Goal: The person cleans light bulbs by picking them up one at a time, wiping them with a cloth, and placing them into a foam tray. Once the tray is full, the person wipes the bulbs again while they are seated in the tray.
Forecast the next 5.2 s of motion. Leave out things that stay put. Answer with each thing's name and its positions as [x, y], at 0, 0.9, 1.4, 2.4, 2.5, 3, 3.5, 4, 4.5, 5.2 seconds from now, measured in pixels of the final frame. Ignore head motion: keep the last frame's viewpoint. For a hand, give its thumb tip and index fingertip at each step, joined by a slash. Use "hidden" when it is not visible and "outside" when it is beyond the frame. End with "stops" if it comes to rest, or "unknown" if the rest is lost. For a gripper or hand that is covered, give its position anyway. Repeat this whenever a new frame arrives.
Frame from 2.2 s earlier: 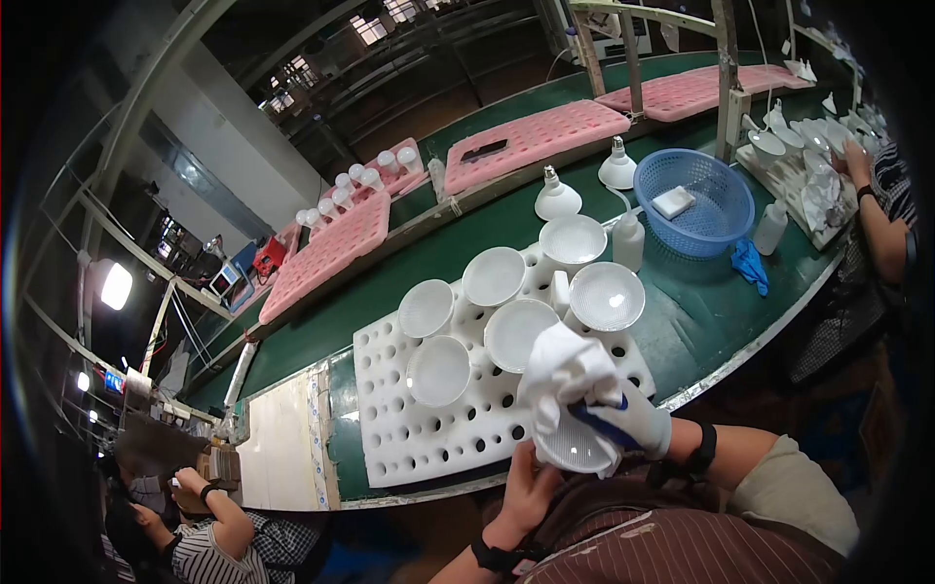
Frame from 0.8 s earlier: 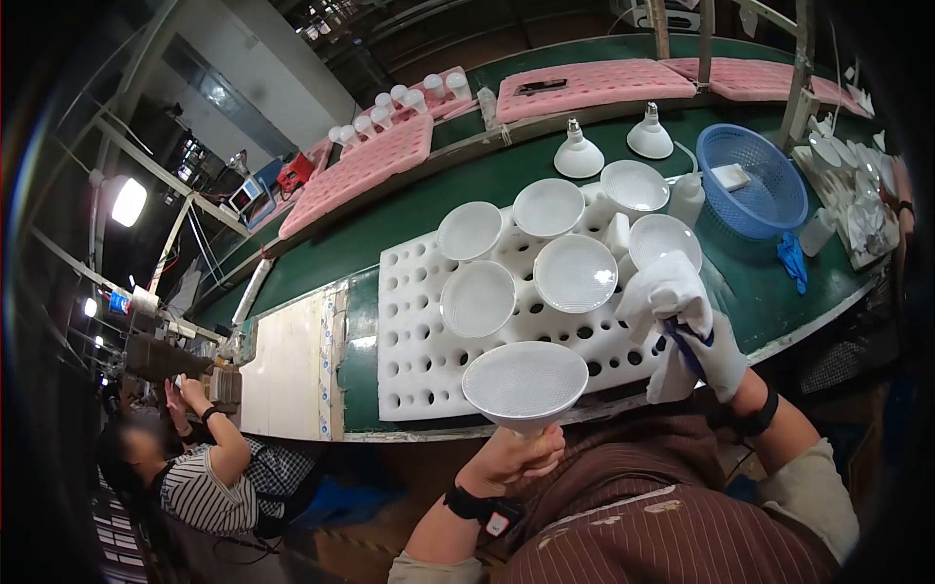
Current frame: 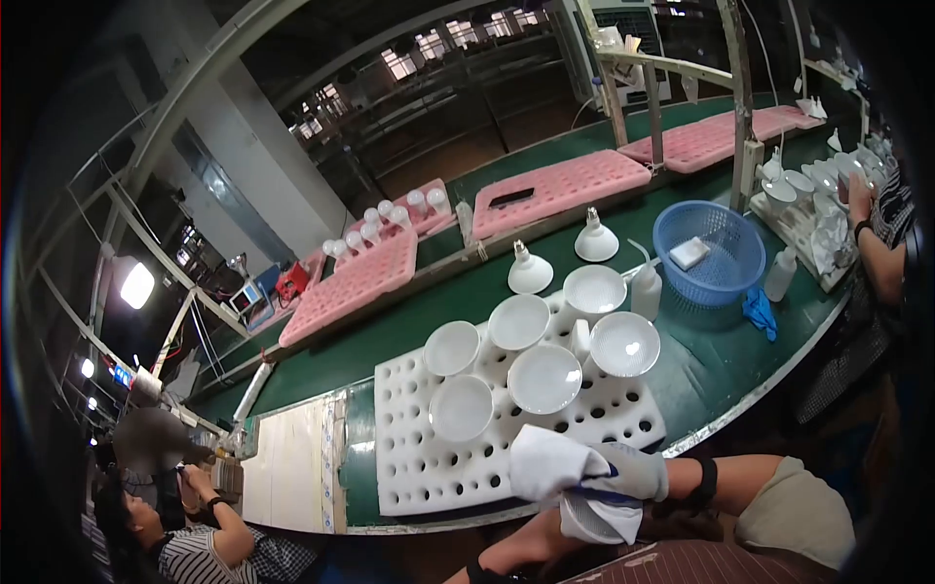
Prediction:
white reflector light bulb: [590, 518] [376, 324] [411, 350] [317, 368] stops
white reflector light bulb: [460, 407] [460, 407] [460, 407] [472, 417] [474, 418] [481, 454] [510, 528] [528, 515] [538, 482] [539, 469]
white wiping cloth: [555, 464] [627, 420] [631, 424] [632, 409] [632, 407] [532, 470] [508, 445] [555, 455] [568, 428] [570, 439]
left hand: [600, 528]/[609, 503] [372, 329]/[366, 344] [388, 311]/[383, 313] [451, 422]/[457, 419] [470, 425]/[479, 419] [482, 466]/[483, 445] [515, 548]/[496, 487] [503, 534]/[539, 481] [532, 495]/[509, 440] [534, 503]/[513, 436]
right hand: [570, 491]/[558, 472] [631, 445]/[623, 427] [631, 439]/[617, 426] [636, 428]/[634, 415] [636, 431]/[636, 417] [559, 507]/[537, 455] [514, 453]/[512, 444] [570, 488]/[546, 474] [577, 468]/[568, 447] [576, 466]/[565, 458]

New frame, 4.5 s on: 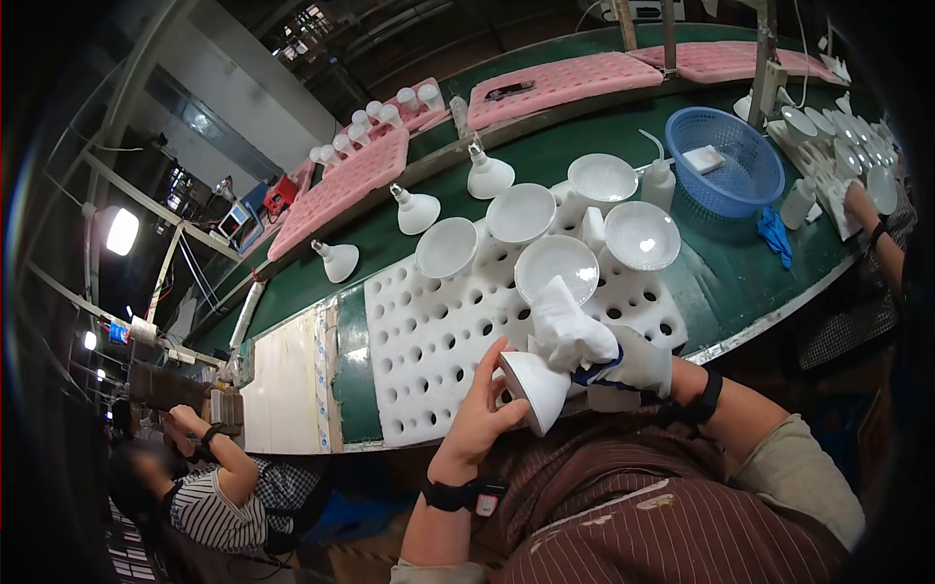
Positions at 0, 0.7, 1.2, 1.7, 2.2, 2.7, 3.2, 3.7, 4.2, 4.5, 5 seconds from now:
white reflector light bulb: [535, 391] [537, 376] [525, 382] [513, 381] [521, 364] [518, 363] [516, 365] [514, 364] [516, 363] stops
white wiping cloth: [570, 330] [571, 342] [565, 345] [553, 345] [545, 350] [544, 350] [542, 348] [542, 348] [542, 350] [542, 350] [554, 345]
left hand: [528, 406]/[503, 341] [530, 415]/[508, 337] [518, 407]/[502, 335] [513, 389]/[493, 323] [510, 358]/[496, 328] [508, 354]/[504, 329] [505, 352]/[506, 326] [504, 354]/[506, 327] [505, 356]/[506, 326] [507, 356]/[506, 327] [529, 376]/[507, 316]
right hand: [578, 377]/[569, 352] [578, 375]/[566, 365] [574, 391]/[563, 365] [566, 396]/[557, 367] [550, 391]/[536, 365] [547, 391]/[532, 365] [551, 389]/[543, 365] [547, 389]/[537, 364] [547, 390]/[536, 366] [549, 389]/[537, 369] [561, 386]/[553, 359]

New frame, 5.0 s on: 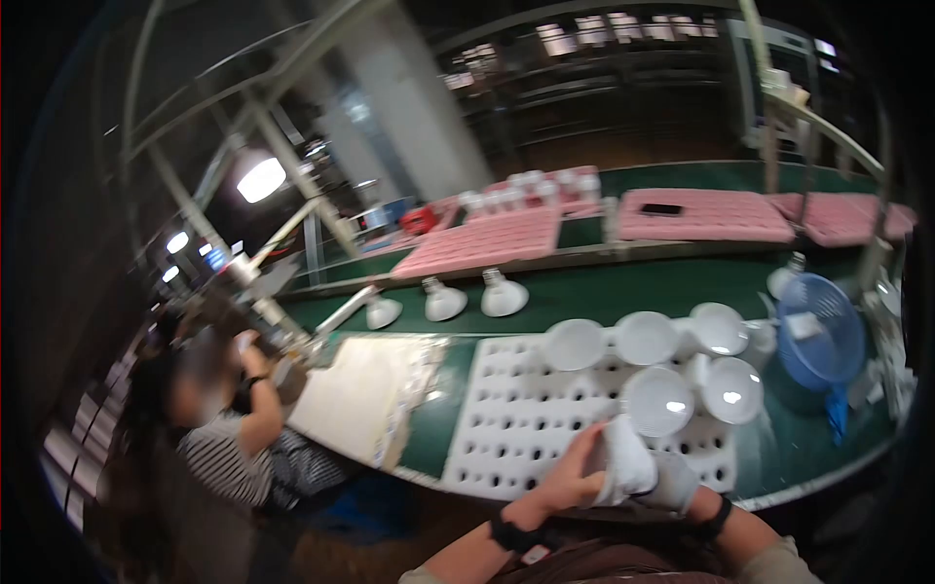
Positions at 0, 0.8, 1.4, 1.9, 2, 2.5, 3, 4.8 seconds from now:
white reflector light bulb: [606, 464] [581, 476] [600, 477] [603, 493] [599, 488] [611, 485] hidden hidden
white wiping cloth: [630, 458] [601, 484] [629, 473] [634, 480] [626, 482] [632, 482] [603, 503] [652, 451]
left hand: [603, 477]/[604, 422] [589, 474]/[598, 439] [593, 487]/[592, 429] [591, 509]/[601, 451] [589, 499]/[606, 456] [627, 509]/[637, 464] [629, 476]/[628, 458] [648, 497]/[655, 480]
right hand: [620, 494]/[623, 470] [621, 506]/[618, 465] [615, 511]/[623, 476] [635, 521]/[628, 500] [632, 519]/[627, 494] [631, 524]/[622, 499] [637, 515]/[627, 480] [650, 490]/[656, 454]

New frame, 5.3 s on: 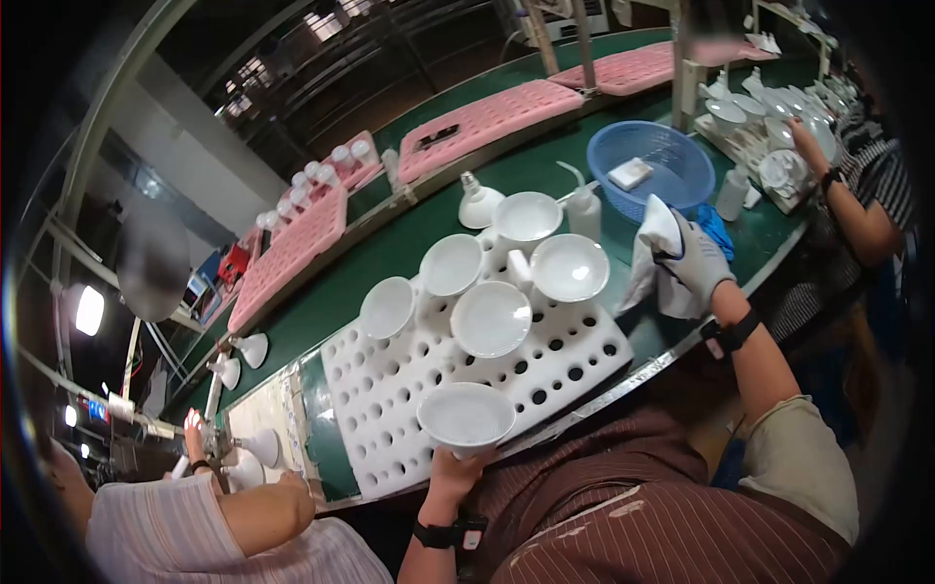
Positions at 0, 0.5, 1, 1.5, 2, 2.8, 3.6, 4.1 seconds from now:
white reflector light bulb: [465, 418] [481, 396] [480, 393] [475, 403] [499, 417] [509, 405] [498, 402] [541, 372]
white sponge block: [519, 267] [519, 267] [502, 263] [542, 325] [571, 386] [545, 382] [560, 384] [555, 360]
left hand: [493, 447]/[488, 432] [491, 425]/[482, 412] [491, 422]/[482, 408] [487, 429]/[476, 421] [497, 443]/[483, 427] [517, 438]/[504, 410] [524, 439]/[518, 440] [539, 413]/[521, 400]
right hand: [663, 253]/[673, 212] [529, 264]/[512, 226] [520, 268]/[504, 235] [588, 338]/[577, 296] [574, 434]/[569, 388] [562, 411]/[534, 367] [586, 411]/[547, 380] [584, 405]/[549, 368]

